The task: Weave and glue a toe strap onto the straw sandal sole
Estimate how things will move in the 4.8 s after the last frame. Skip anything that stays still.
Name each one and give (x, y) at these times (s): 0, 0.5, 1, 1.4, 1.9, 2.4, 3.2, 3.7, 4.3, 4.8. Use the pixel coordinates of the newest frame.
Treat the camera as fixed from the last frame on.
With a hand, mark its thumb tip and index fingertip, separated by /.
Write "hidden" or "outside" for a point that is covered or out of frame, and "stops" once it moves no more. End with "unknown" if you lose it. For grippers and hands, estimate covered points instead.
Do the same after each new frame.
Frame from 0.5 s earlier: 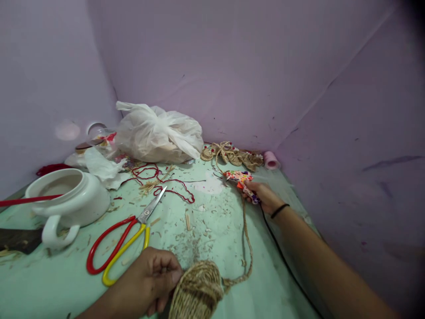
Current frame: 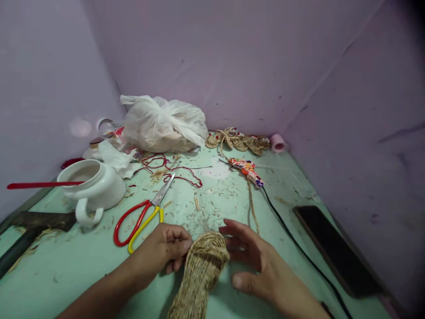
woven straw sandal sole with toe strap: (197, 282) (209, 247) (205, 251) (197, 260) (194, 262) (200, 259) (190, 276) (198, 275) (201, 277) (202, 278)
left hand: (198, 242)/(191, 254) (194, 221)/(193, 207) (202, 214)/(198, 205) (202, 213)/(210, 214) (204, 216)/(213, 217) (206, 242)/(199, 209) (196, 254)/(207, 243) (199, 248)/(205, 246) (194, 248)/(198, 253) (198, 247)/(203, 254)
right hand: (224, 284)/(220, 226) (222, 222)/(225, 194) (223, 239)/(223, 197) (219, 232)/(222, 204) (209, 244)/(211, 209) (224, 222)/(224, 210) (210, 244)/(206, 244) (209, 245)/(207, 244) (208, 244)/(205, 243) (210, 247)/(207, 248)

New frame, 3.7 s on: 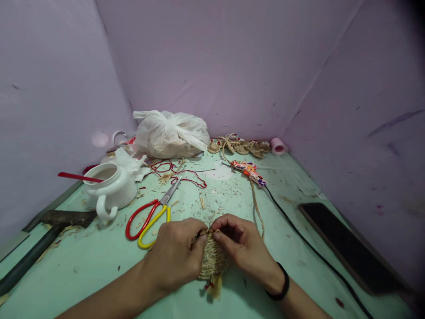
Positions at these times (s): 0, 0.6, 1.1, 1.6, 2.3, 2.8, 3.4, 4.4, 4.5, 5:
woven straw sandal sole with toe strap: (205, 261) (208, 262) (208, 263) (210, 265) (209, 268) (211, 267) (191, 238) (225, 274) stops
left hand: (205, 237)/(211, 237) (200, 236)/(204, 241) (204, 234)/(208, 241) (202, 239)/(209, 245) (199, 243)/(204, 249) (201, 237)/(201, 244) (194, 207)/(189, 214) (203, 226)/(208, 232) (201, 224)/(205, 228) (202, 227)/(204, 234)
right hand: (214, 234)/(212, 233) (213, 234)/(211, 233) (215, 235)/(212, 236) (218, 243)/(214, 240) (217, 246)/(211, 242) (215, 242)/(211, 239) (231, 213)/(230, 210) (210, 241)/(206, 229) (212, 241)/(209, 228) (212, 234)/(211, 234)

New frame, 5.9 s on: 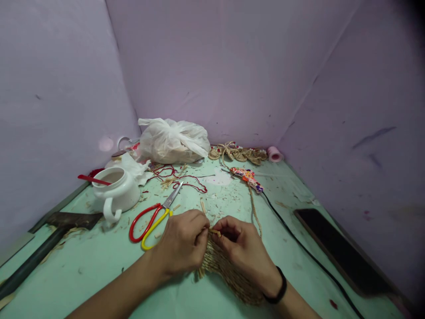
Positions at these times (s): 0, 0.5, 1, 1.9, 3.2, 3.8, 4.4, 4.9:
woven straw sandal sole with toe strap: (226, 271) (226, 270) (221, 264) (210, 221) (215, 258) (217, 262) (218, 265) (219, 265)
left hand: (206, 232)/(209, 235) (204, 232)/(209, 236) (201, 235)/(206, 238) (211, 221)/(198, 219) (200, 222)/(196, 228) (203, 220)/(202, 228) (203, 223)/(202, 232) (204, 224)/(201, 232)
right hand: (214, 234)/(212, 235) (216, 235)/(212, 236) (220, 236)/(213, 236) (223, 235)/(212, 229) (231, 210)/(231, 213) (223, 230)/(219, 229) (227, 230)/(222, 231) (221, 228)/(220, 226)

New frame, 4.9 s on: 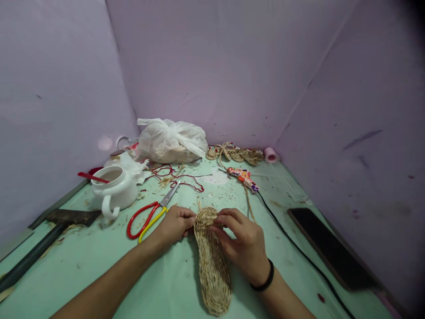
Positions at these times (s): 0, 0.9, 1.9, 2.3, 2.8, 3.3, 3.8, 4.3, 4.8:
woven straw sandal sole with toe strap: (212, 261) (215, 261) (211, 251) (211, 252) (211, 252) (212, 252) (212, 252) (213, 252) (214, 246)
left hand: (199, 222)/(197, 229) (204, 220)/(201, 228) (201, 214)/(202, 219) (202, 213)/(202, 219) (203, 214)/(202, 219) (201, 213)/(202, 219) (201, 214)/(203, 220) (200, 213)/(205, 218) (201, 224)/(210, 213)
right hand: (215, 226)/(215, 224) (221, 222)/(218, 226) (222, 219)/(221, 215) (221, 221)/(221, 216) (225, 235)/(222, 217) (222, 234)/(222, 217) (221, 234)/(223, 217) (222, 233)/(223, 218) (223, 227)/(224, 214)

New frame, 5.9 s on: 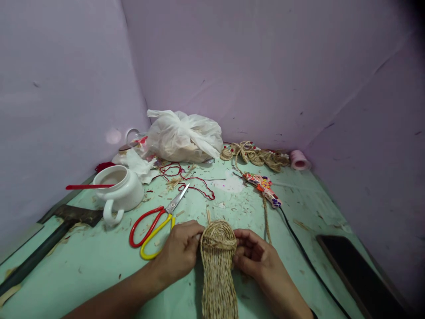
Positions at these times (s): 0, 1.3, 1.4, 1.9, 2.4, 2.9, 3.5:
woven straw sandal sole with toe strap: (218, 275) (222, 281) (222, 280) (224, 281) (227, 285) (226, 279) (223, 273)
left hand: (202, 236)/(208, 247) (211, 239)/(210, 242) (210, 240)/(210, 242) (210, 242)/(211, 245) (209, 242)/(210, 246) (211, 240)/(213, 247) (205, 243)/(211, 250)
right hand: (230, 258)/(230, 238) (232, 249)/(239, 246) (232, 248)/(238, 246) (235, 246)/(237, 246) (242, 248)/(238, 248) (242, 245)/(237, 235) (237, 250)/(231, 243)

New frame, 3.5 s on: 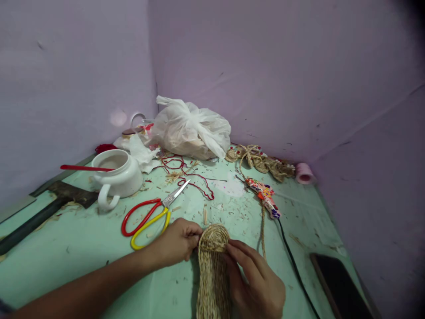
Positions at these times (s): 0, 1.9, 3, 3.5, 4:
woven straw sandal sole with toe strap: (213, 276) (213, 291) (215, 295) (212, 294) (213, 289)
left hand: (198, 242)/(204, 251) (200, 246)/(204, 254) (208, 248)/(204, 251) (205, 248)/(207, 249) (207, 243)/(208, 243)
right hand: (231, 255)/(225, 247) outside/(256, 292) (232, 283)/(231, 244) (229, 279)/(230, 247) (230, 274)/(231, 245)

